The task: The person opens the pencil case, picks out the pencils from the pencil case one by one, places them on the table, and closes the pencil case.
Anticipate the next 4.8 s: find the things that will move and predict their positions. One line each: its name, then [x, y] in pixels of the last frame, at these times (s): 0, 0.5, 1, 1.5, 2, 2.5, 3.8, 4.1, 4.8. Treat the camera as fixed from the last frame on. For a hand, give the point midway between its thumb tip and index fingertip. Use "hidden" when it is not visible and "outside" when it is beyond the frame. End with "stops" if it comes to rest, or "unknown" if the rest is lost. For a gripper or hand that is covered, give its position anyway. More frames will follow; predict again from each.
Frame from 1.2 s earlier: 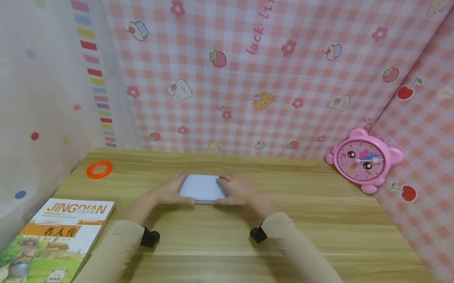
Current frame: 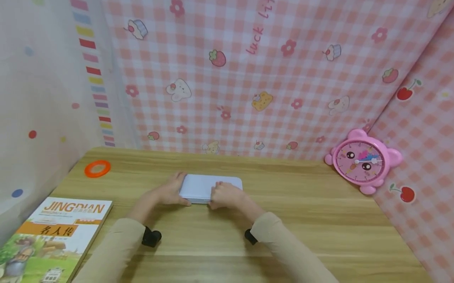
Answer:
teal pencil: hidden hidden hidden [208, 188] [208, 188] [208, 188] [207, 188] [209, 188] [233, 179]
left hand: [191, 185] [189, 185] [187, 185] [186, 185] [186, 177] [187, 176] [187, 180] unknown
right hand: [213, 198] [227, 191] [230, 184] [233, 175] [242, 161] [240, 164] [220, 188] [223, 186] [247, 177]

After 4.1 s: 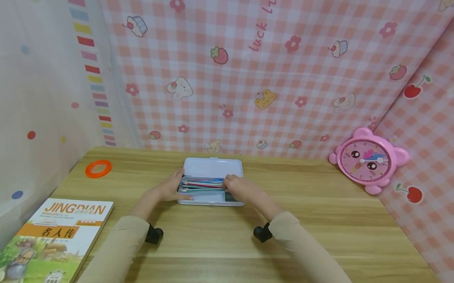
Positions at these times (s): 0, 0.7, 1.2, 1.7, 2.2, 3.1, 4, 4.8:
teal pencil: [211, 189] [235, 179] [262, 175] [274, 173] [268, 170] stops
right hand: [225, 187] [250, 177] [272, 174] [283, 174] [277, 171] unknown

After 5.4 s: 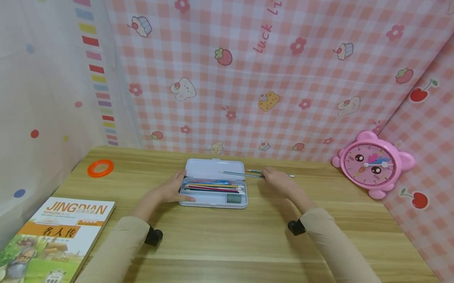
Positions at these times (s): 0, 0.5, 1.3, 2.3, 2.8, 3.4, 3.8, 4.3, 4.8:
teal striped pencil: [243, 175] [269, 174] [271, 175] stops
right hand: [260, 177] [281, 175] [285, 176] [269, 175] [245, 179] [225, 188] [220, 189] [220, 190] [227, 183]

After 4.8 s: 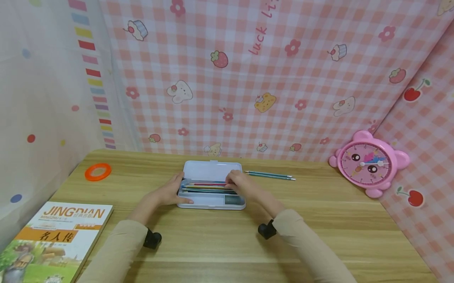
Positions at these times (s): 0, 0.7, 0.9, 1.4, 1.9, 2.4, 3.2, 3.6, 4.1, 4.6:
red pencil: [215, 185] [254, 175] [266, 177] [272, 182] stops
yellow pencil: [212, 188] [212, 188] [212, 188] [212, 188] [212, 188] [212, 188] [212, 188] [212, 188] [211, 188] [230, 178]
right hand: [225, 184] [259, 177] [267, 178] [272, 181] [273, 178] [266, 175] [239, 176] [229, 185] [229, 185] [247, 177]

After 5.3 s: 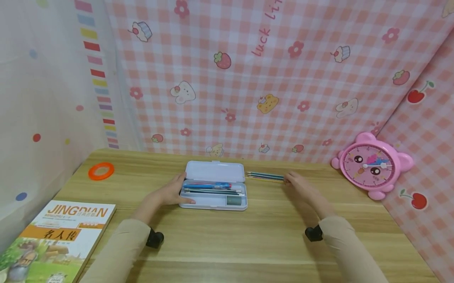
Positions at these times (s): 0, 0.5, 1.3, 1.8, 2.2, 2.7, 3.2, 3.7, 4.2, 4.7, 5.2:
yellow pencil: [269, 178] [275, 183] [279, 186] stops
dark blue pencil: [212, 191] [212, 191] [212, 191] [212, 191] [212, 191] [212, 191] [213, 190] [216, 186] [240, 182] [267, 183] [276, 185]
right hand: [282, 181] [286, 184] [277, 182] [253, 181] [235, 184] [229, 193] [230, 193] [235, 186] [253, 181] [277, 184] [286, 185]

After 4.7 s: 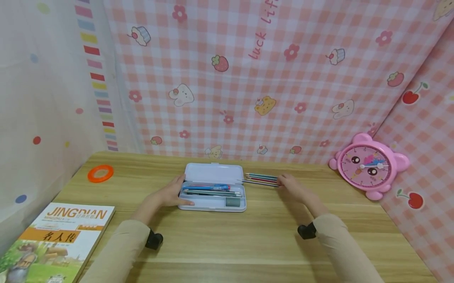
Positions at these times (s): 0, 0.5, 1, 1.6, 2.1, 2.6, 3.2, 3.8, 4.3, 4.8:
dark blue pencil: [265, 184] [274, 185] stops
black pencil: [211, 193] [211, 193] [211, 193] [211, 193] [211, 193] [212, 191] [226, 184] [240, 182] [262, 183] [275, 187]
right hand: [275, 185] [284, 186] [285, 184] [266, 183] [232, 189] [230, 191] [242, 186] [257, 184] [275, 185] [288, 187]

